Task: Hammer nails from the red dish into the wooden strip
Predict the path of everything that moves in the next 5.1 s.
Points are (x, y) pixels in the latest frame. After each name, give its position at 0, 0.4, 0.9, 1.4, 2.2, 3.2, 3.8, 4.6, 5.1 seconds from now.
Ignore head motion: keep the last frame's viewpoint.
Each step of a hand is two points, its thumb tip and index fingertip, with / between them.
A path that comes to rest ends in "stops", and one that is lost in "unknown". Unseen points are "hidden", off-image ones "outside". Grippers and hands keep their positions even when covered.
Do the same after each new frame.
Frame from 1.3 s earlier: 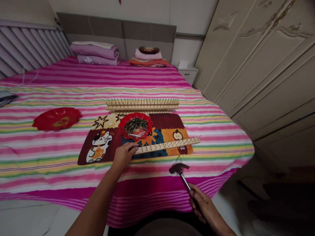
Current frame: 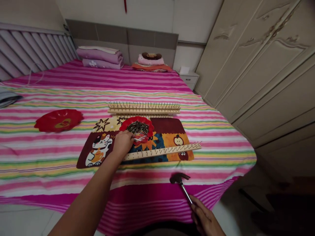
claw hammer: (175, 181) (186, 192) (187, 194) (187, 195) (186, 195) (173, 183) (183, 189) stops
small metal nail: hidden hidden (132, 149) (134, 153) (138, 154) (137, 154) hidden hidden hidden
small metal nail: hidden hidden hidden hidden hidden hidden hidden (128, 142) (128, 151)
left hand: (132, 139)/(134, 139) (134, 137)/(135, 139) (130, 151)/(131, 148) (134, 154)/(133, 153) (137, 156)/(138, 156) (136, 156)/(137, 155) (134, 137)/(135, 139) (128, 145)/(127, 141) (130, 151)/(127, 150)

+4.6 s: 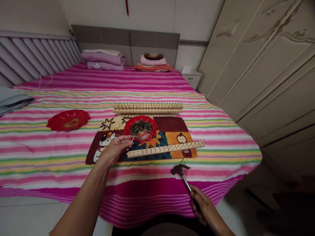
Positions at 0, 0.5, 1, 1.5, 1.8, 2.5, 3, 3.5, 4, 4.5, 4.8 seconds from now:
claw hammer: (187, 185) (188, 186) (188, 185) (182, 186) (157, 161) (179, 188) (186, 188) stops
small metal nail: (133, 139) (134, 148) (137, 150) (137, 151) (138, 151) (136, 152) hidden hidden hidden hidden hidden
small metal nail: hidden hidden hidden hidden hidden hidden hidden (143, 131) (128, 150) (137, 153) (138, 152)
left hand: (134, 142)/(133, 138) (135, 148)/(133, 147) (137, 149)/(136, 149) (136, 151)/(137, 152) (137, 151)/(138, 152) (134, 151)/(136, 150) (145, 135)/(145, 136) (143, 134)/(141, 133) (129, 151)/(128, 148) (137, 153)/(136, 153) (137, 154)/(137, 154)
right hand: (191, 190)/(186, 184) (190, 190)/(186, 184) (190, 190)/(186, 185) (185, 192)/(180, 185) (162, 170)/(156, 161) (185, 196)/(177, 188) (191, 194)/(183, 188) stops

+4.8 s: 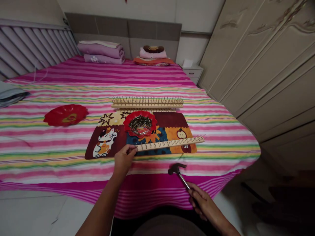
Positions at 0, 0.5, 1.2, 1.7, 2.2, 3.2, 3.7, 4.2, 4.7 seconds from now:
claw hammer: (185, 183) (160, 163) (181, 182) (185, 181) (185, 182) (186, 183) (154, 158) (163, 172) hidden
small metal nail: hidden hidden hidden hidden (142, 126) (132, 146) (132, 147) (133, 148) hidden
left hand: (137, 149)/(136, 149) (136, 150)/(138, 150) (133, 148)/(134, 147) (144, 130)/(145, 131) (142, 129)/(140, 128) (133, 146)/(131, 146) (132, 147)/(132, 147) (131, 148)/(131, 147) (140, 131)/(140, 132)
right hand: (189, 188)/(183, 182) (165, 172)/(159, 163) (186, 188)/(179, 183) (191, 186)/(183, 182) (190, 186)/(184, 182) (190, 187)/(184, 181) (159, 165)/(152, 157) (170, 179)/(162, 170) unknown

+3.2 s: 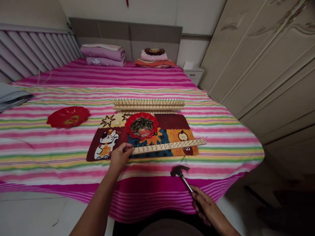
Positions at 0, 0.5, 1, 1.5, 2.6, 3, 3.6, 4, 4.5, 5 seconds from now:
claw hammer: (188, 186) (156, 160) (165, 175) hidden (188, 186) (188, 187) (177, 183) (149, 157) (179, 180) (188, 182)
small metal nail: hidden hidden hidden hidden (129, 148) (133, 150) (135, 150) (135, 151) (133, 150) hidden
left hand: (135, 148)/(133, 148) (134, 149)/(133, 150) (132, 150)/(133, 149) (141, 133)/(142, 134) (127, 150)/(128, 146) (133, 150)/(132, 149) (134, 151)/(133, 152) (134, 153)/(135, 153) (131, 152)/(132, 150) (136, 132)/(135, 134)
right hand: (192, 191)/(186, 185) (161, 168)/(154, 160) (172, 182)/(164, 172) unknown

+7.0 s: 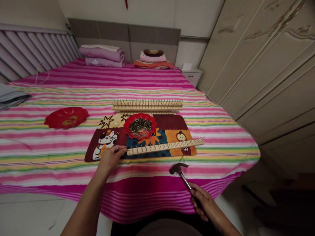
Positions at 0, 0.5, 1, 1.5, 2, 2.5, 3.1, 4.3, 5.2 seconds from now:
claw hammer: (187, 184) (187, 184) (187, 184) (182, 184) (141, 153) (169, 175) (190, 183) stops
small metal nail: hidden hidden hidden hidden hidden hidden hidden (133, 128) (127, 151)
left hand: (127, 148)/(126, 148) (128, 148)/(128, 148) (127, 147)/(127, 147) (128, 149)/(129, 149) (128, 150)/(130, 151) (128, 151)/(129, 149) (143, 130)/(145, 129) (131, 129)/(133, 128) (127, 151)/(127, 150)
right hand: (191, 188)/(186, 182) (190, 189)/(185, 182) (191, 188)/(185, 182) (186, 190)/(181, 184) (147, 159)/(140, 152) (172, 180)/(165, 173) (196, 189)/(188, 184) stops

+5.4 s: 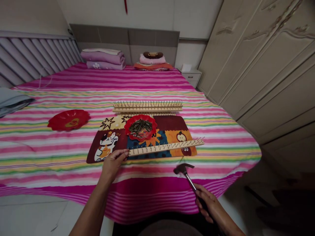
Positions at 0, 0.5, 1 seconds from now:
claw hammer: (191, 184) (185, 183) (140, 159)
right hand: (195, 189)/(191, 183) (189, 189)/(184, 183) (146, 166)/(140, 159)

